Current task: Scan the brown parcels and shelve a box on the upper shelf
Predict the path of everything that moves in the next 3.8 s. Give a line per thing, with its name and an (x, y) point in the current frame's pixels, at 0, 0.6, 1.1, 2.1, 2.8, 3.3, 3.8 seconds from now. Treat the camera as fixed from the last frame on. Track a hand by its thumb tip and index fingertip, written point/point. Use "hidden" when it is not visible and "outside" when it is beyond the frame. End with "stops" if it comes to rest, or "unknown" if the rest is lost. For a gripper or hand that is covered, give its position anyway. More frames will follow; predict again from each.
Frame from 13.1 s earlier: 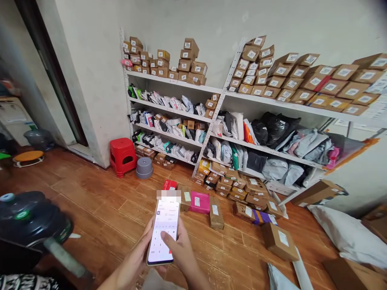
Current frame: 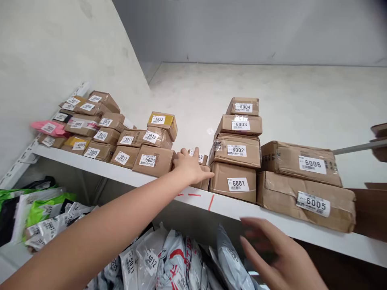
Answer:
brown box labeled 5024: (198, 179) (186, 172) (187, 173) (187, 173) (198, 175) (142, 166) (69, 44)
flat brown box labeled 5009: (195, 158) (194, 158) (195, 158) (193, 159) (194, 152) (212, 142) (196, 162)
left hand: (211, 173)/(194, 151) (187, 183)/(184, 163) (164, 185)/(176, 172) (164, 190)/(170, 172) (192, 170)/(197, 155) (112, 195)/(80, 137) (69, 97)/outside
right hand: (234, 226)/(232, 214) (196, 174)/(204, 162) (180, 170)/(198, 160) (176, 164)/(204, 154) (190, 149)/(198, 152) (218, 142)/(223, 139) (196, 165)/(205, 158)

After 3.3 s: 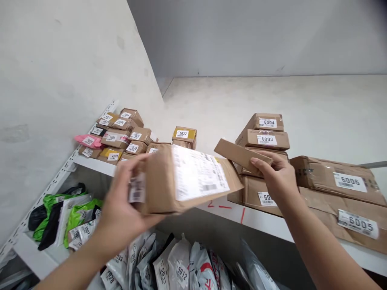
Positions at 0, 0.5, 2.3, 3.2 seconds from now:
brown box labeled 5024: (184, 179) (127, 80) (161, 133) (161, 133)
flat brown box labeled 5009: (243, 156) (225, 174) (232, 170) (139, 103)
left hand: (169, 205)/(149, 157) (123, 119)/(80, 56) (212, 178)/(206, 147) (147, 108)/(137, 100)
right hand: (251, 157)/(253, 153) (226, 178)/(233, 171) (219, 177)/(241, 166) (201, 173)/(213, 158)

